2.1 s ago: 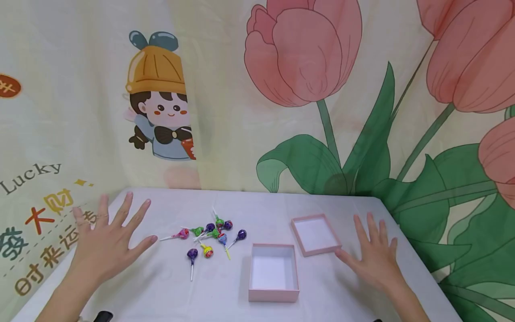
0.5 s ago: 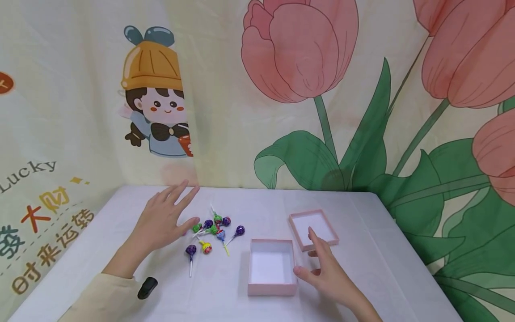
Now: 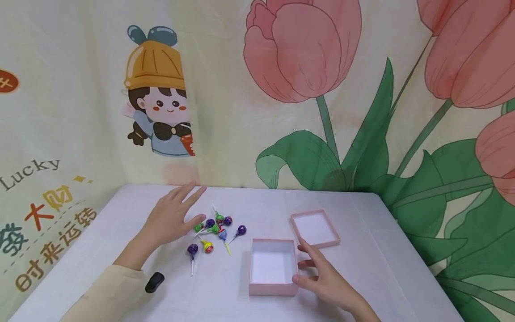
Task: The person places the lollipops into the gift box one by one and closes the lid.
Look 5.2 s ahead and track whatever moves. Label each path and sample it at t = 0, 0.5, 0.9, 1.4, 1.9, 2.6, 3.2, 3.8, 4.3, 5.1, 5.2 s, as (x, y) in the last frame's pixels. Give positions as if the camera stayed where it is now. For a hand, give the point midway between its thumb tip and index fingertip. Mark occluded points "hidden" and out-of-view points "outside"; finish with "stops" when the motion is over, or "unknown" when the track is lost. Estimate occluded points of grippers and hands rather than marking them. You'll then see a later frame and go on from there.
green lollipop: (219, 217) (219, 217) (219, 217) (219, 217) (220, 217) (220, 215) (222, 211) (234, 209) (251, 217) (280, 233) (283, 235)
left hand: (193, 201) (200, 202) (205, 207) (209, 214) (208, 217) (211, 218) (211, 213) (224, 211) (240, 219) (268, 234) (271, 236)

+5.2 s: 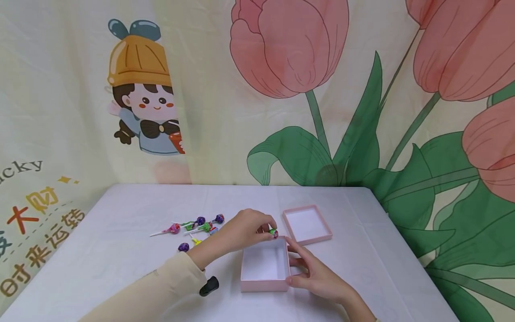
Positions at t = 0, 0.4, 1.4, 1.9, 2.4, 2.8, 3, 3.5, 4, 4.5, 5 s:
green lollipop: (273, 233) (275, 240) (275, 246) (275, 248) stops
left hand: (261, 234) (264, 240) (265, 245) (264, 247) (264, 249) (264, 246) (257, 235) (226, 209) (201, 207) (193, 210) (193, 217)

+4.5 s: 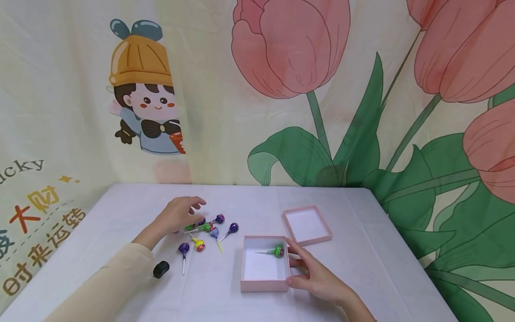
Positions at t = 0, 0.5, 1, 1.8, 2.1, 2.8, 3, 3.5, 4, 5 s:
dark purple lollipop: (201, 221) (201, 221) (202, 219) (207, 212) (212, 210) (234, 214) (242, 217) (263, 233) (272, 247) (277, 257)
left hand: (194, 210) (193, 217) (193, 220) (199, 212) (204, 209) (224, 215) (232, 218) (252, 233) (261, 245) (266, 254)

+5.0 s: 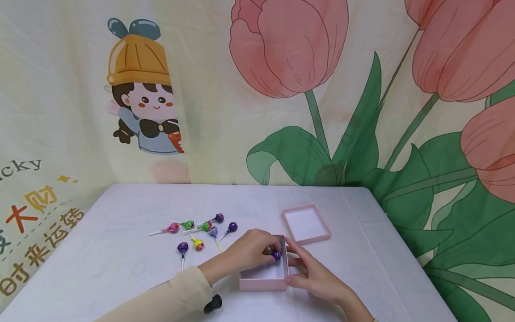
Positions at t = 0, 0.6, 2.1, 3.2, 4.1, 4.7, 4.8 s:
left hand: (264, 253) (266, 256) (252, 235) (213, 210) (210, 217) stops

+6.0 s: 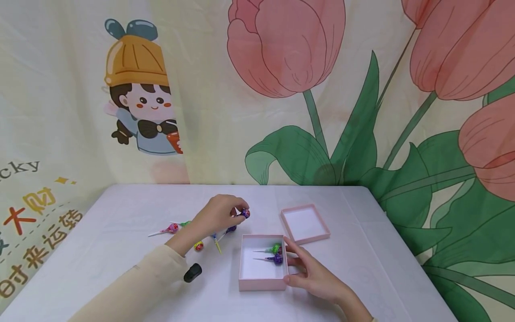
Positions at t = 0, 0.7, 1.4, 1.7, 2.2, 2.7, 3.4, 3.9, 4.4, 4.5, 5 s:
purple and red lollipop: (245, 213) (269, 238) (277, 258) (278, 261) (278, 264) (279, 267) stops
left hand: (235, 214) (258, 237) (264, 256) (265, 258) (266, 260) (266, 265) (265, 266) (262, 254) (237, 228) (233, 226) (220, 222)

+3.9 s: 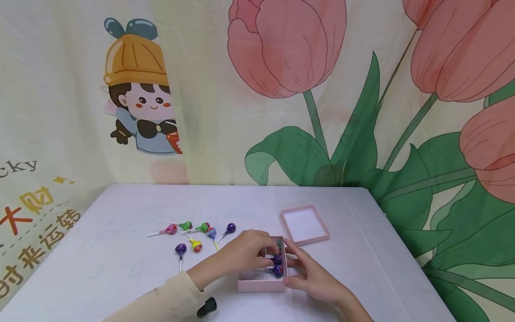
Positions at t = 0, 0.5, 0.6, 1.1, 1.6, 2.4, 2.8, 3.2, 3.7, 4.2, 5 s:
dark purple lollipop: (230, 229) (230, 229) (230, 229) (230, 229) (230, 229) (231, 228) (234, 228) (240, 221) (251, 224) (264, 236) (274, 261)
left hand: (261, 255) (236, 229) (232, 227) (219, 223) (221, 224) (221, 226) (223, 227) (230, 221) (241, 224) (252, 235) (262, 259)

